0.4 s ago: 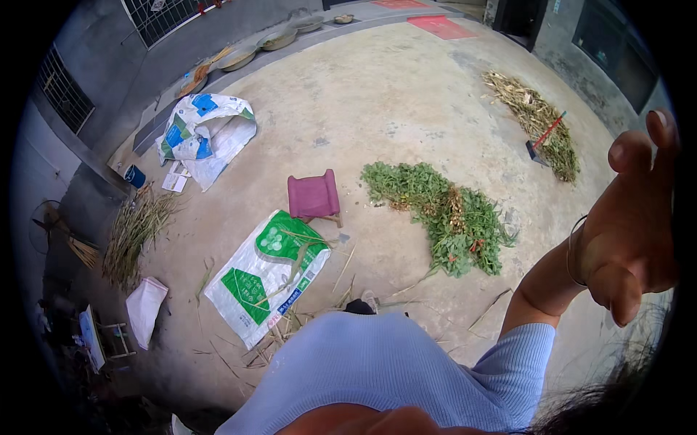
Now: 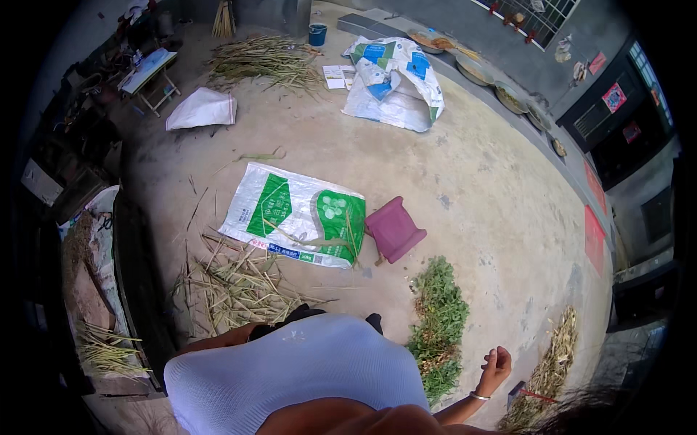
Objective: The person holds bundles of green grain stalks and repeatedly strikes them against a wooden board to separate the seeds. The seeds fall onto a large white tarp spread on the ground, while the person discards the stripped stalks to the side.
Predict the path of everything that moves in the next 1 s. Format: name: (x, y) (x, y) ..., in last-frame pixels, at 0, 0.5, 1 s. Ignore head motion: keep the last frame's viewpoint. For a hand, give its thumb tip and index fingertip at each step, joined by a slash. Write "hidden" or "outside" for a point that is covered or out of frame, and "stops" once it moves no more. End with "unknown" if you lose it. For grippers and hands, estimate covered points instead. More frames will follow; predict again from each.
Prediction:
left hand: (283, 315)/(280, 324) (308, 337)/(312, 346) (317, 347)/(325, 354)
right hand: (494, 348)/(498, 346) (519, 244)/(520, 240) (523, 215)/(522, 212)

